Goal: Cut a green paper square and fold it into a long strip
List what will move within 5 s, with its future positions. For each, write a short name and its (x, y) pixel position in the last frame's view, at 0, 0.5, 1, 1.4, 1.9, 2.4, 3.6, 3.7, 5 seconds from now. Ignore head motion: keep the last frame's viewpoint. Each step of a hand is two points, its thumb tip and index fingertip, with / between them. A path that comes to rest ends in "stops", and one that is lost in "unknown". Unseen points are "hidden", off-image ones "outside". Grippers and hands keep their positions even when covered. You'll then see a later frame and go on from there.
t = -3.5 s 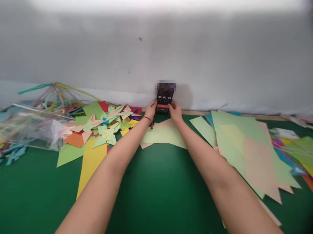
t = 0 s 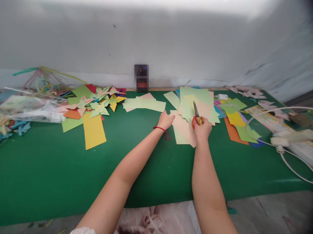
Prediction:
red and yellow scissors: (197, 116) (199, 116) (201, 117) (200, 116) (201, 116) (200, 116) (199, 114) (199, 114) (211, 124)
pink and green paper offcuts: (184, 129) (184, 127) (185, 128) (186, 128) (186, 130) (186, 130) (143, 102) (143, 102) (140, 101)
right hand: (196, 121)/(201, 117) (195, 120)/(200, 117) (195, 120)/(200, 117) (195, 121)/(200, 117) (196, 120)/(200, 117) (196, 121)/(200, 117) (197, 119)/(201, 116) (197, 119)/(201, 116) (195, 119)/(193, 114)

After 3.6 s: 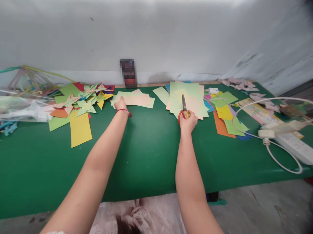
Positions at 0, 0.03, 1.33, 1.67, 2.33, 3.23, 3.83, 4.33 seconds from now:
red and yellow scissors: (185, 109) (185, 109) (199, 119) stops
large light green paper sheet: (185, 98) (185, 98) (185, 98) (186, 97) (185, 96) (182, 67) (144, 115) (144, 122)
pink and green paper offcuts: (134, 99) (135, 99) (125, 103) stops
left hand: (121, 96)/(121, 97) (121, 96)/(121, 97) (173, 110)/(171, 109) (176, 112)/(173, 110) (178, 109)/(175, 105) (175, 91)/(177, 92) (115, 125)/(118, 123) (112, 130)/(115, 128)
right hand: (183, 114)/(188, 111) (183, 114)/(189, 111) (182, 114)/(180, 109) (178, 116)/(176, 111) (182, 115)/(179, 107) (185, 116)/(184, 107) (173, 118)/(177, 104) (150, 131)/(140, 128)

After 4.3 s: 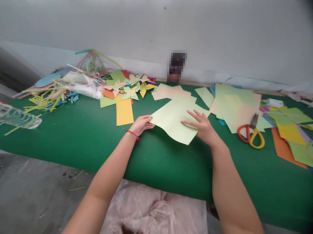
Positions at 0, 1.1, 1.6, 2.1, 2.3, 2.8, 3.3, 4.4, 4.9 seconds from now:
large light green paper sheet: (179, 119) (177, 120) (176, 120) (178, 124) (179, 123) (181, 122) (182, 126) (184, 130) (182, 127)
left hand: (152, 118)/(154, 117) (151, 122)/(156, 120) (157, 121)/(157, 125) (156, 123)/(156, 125) (155, 118)/(155, 126) (177, 139)/(178, 127) (177, 144)/(177, 129) stops
right hand: (191, 128)/(182, 122) (188, 125)/(190, 127) (186, 125)/(189, 128) (185, 124)/(189, 127) (186, 124)/(190, 127) (185, 125)/(188, 128) (187, 128)/(190, 130) (184, 119)/(185, 122) (180, 117)/(183, 119)

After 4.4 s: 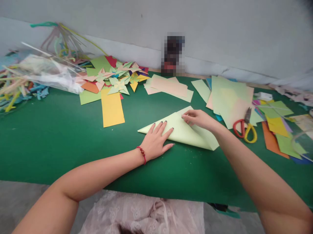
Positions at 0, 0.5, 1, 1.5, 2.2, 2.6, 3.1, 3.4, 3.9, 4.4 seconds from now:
large light green paper sheet: (183, 129) (181, 128) (179, 126) (179, 126) (179, 128) (179, 126) (179, 126) (179, 127) (178, 126) (180, 129)

